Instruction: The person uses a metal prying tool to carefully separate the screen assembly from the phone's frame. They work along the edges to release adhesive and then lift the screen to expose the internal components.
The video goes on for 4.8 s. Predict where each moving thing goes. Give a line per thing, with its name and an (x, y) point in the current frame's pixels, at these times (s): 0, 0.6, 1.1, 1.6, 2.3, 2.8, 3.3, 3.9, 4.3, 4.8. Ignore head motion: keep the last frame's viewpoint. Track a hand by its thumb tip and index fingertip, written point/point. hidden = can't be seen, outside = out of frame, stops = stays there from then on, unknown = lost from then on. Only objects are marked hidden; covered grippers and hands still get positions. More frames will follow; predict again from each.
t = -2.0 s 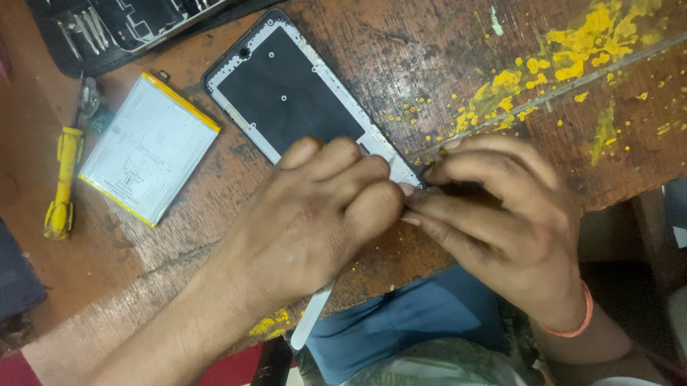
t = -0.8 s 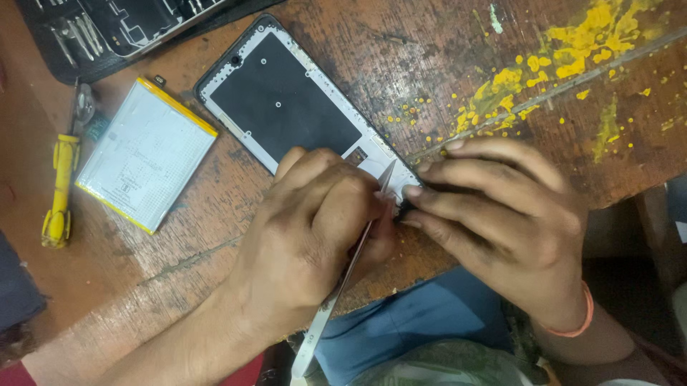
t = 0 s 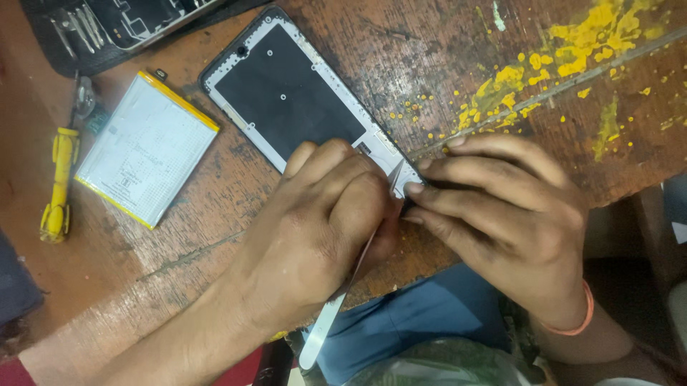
left hand: (396, 226)/(382, 218) (392, 228)/(380, 219) (395, 224)/(381, 217) (395, 230)/(382, 223) (394, 221)/(381, 217) (392, 233)/(385, 217) (392, 221)/(381, 212) (393, 241)/(388, 220) (393, 244)/(379, 231) (389, 227)/(390, 209)

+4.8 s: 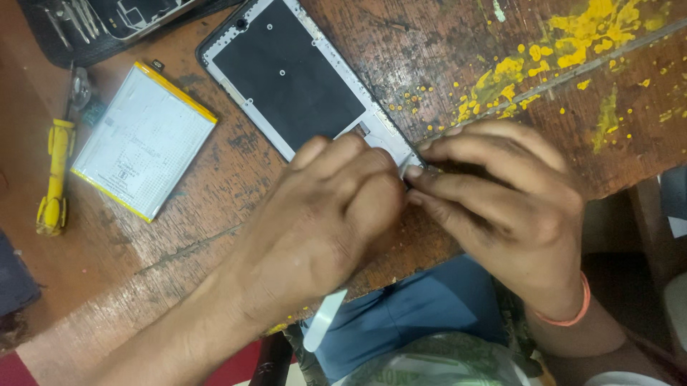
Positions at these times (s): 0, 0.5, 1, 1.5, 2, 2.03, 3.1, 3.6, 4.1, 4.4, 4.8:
left hand: (389, 219)/(391, 199) (393, 231)/(382, 214) (380, 217)/(382, 200) (387, 221)/(388, 198) (381, 216)/(390, 200) (382, 217)/(389, 201) (378, 210)/(382, 194) (383, 220)/(386, 208) (390, 225)/(393, 206) (387, 223)/(388, 206) (383, 220)/(384, 204)

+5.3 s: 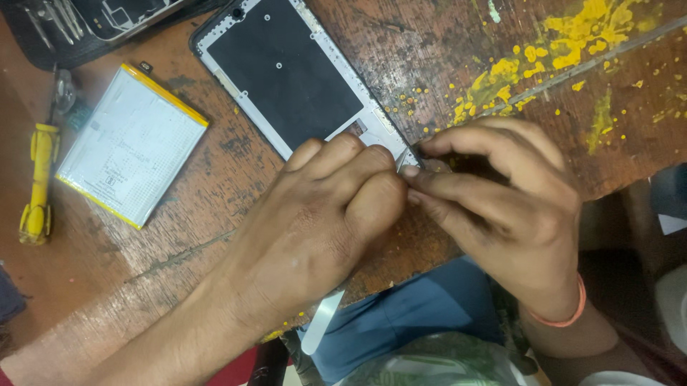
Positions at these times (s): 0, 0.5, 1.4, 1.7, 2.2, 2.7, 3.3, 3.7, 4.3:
right hand: (415, 193)/(419, 170) (420, 192)/(425, 172) (418, 191)/(426, 173) (418, 192)/(426, 174) (422, 191)/(428, 174) (419, 188)/(425, 170) (420, 184)/(430, 170) (419, 183)/(433, 174) (416, 183)/(435, 175)

